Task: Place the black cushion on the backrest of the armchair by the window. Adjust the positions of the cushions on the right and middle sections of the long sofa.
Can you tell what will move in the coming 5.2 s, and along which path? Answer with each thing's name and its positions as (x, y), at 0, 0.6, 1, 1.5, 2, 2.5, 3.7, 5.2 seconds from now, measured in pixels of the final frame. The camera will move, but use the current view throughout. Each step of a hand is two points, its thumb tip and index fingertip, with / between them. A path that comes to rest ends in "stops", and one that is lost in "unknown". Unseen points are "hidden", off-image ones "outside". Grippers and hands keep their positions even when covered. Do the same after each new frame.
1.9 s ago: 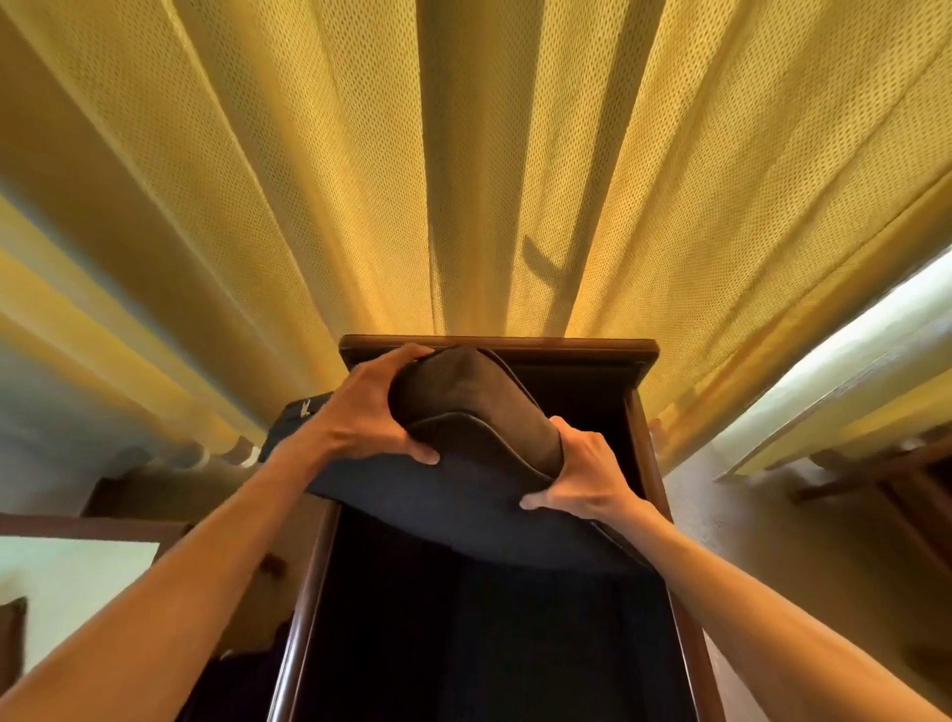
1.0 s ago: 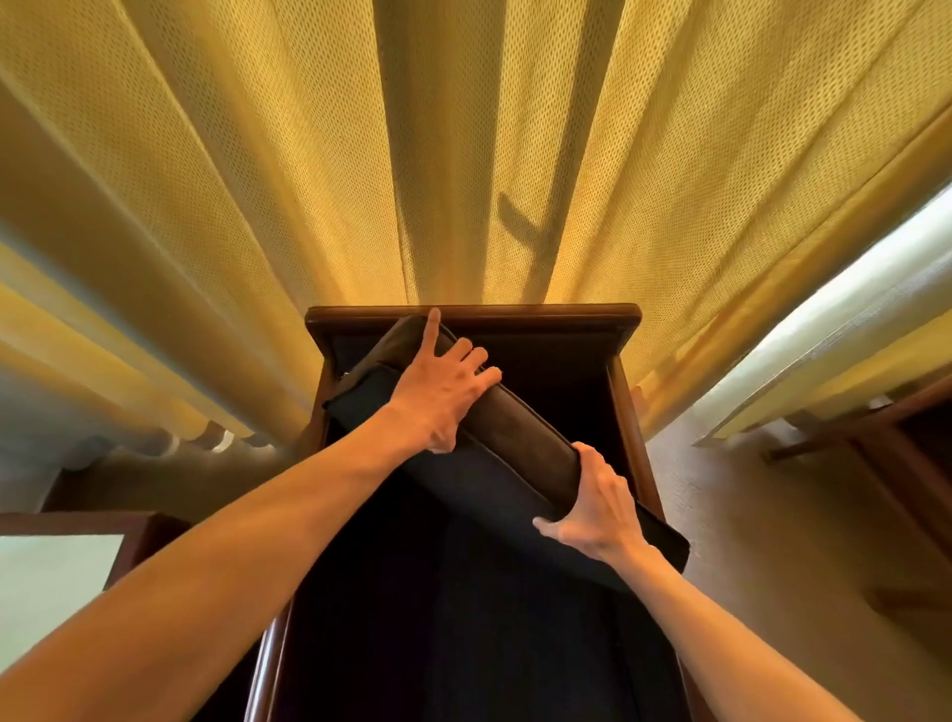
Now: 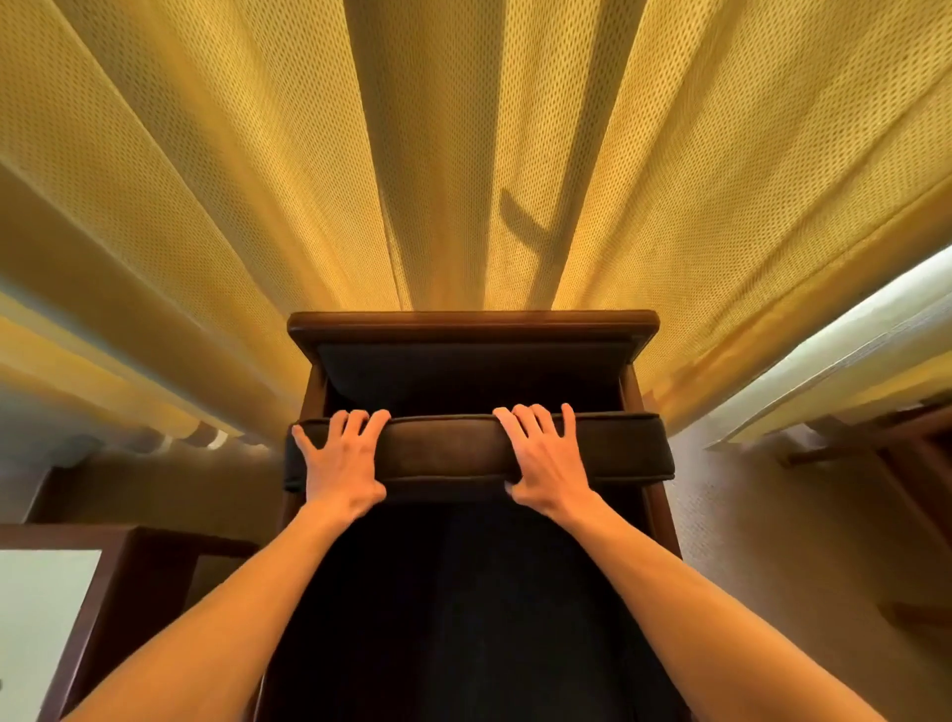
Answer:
black armchair back cushion: (476, 457) (480, 433) (477, 418) (479, 402) (479, 407) (481, 468) hidden hidden
left hand: (378, 489)/(388, 417) (402, 448)/(411, 383) (395, 463)/(416, 397) (407, 416)/(429, 360) (408, 414)/(427, 361) (208, 260)/(201, 237) unknown
right hand: (506, 493)/(501, 415) (558, 467)/(549, 391) (554, 471)/(543, 402) (531, 450)/(537, 366) (539, 453)/(536, 368) (420, 270)/(432, 230) unknown

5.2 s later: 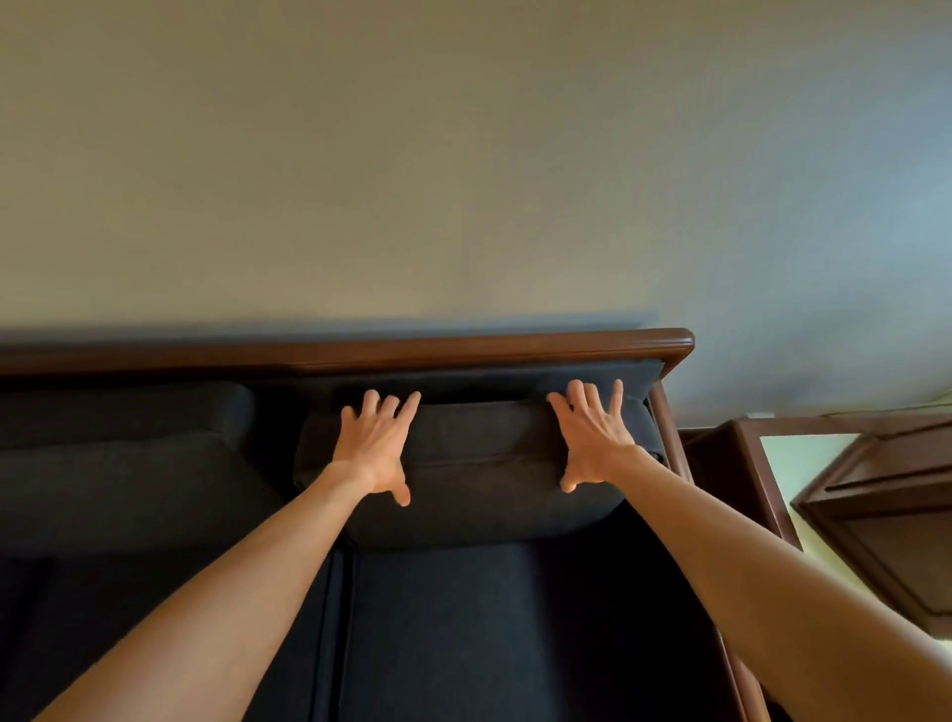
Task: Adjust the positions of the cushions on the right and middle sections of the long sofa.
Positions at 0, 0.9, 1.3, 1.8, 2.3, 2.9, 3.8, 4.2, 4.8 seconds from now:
black sofa back cushion: (479, 469) (499, 450) (496, 452) (511, 447) (564, 440) stops
black sofa back cushion: (119, 469) (119, 469) (119, 469) (119, 469) (119, 469) (95, 469) (149, 467) (154, 465) (214, 458)
left hand: (408, 500)/(412, 393) (444, 455)/(457, 385) (441, 451)/(456, 389) (426, 450)/(420, 404) (121, 447)/(110, 406) outside (40, 474)/(62, 387) (45, 461)/(67, 378) outside
right hand: (558, 487)/(552, 393) (610, 443)/(600, 389) (606, 442)/(597, 388) (540, 449)/(532, 402) (207, 444)/(213, 415) (150, 476)/(149, 378) (224, 473)/(197, 377) (230, 464)/(202, 370) outside

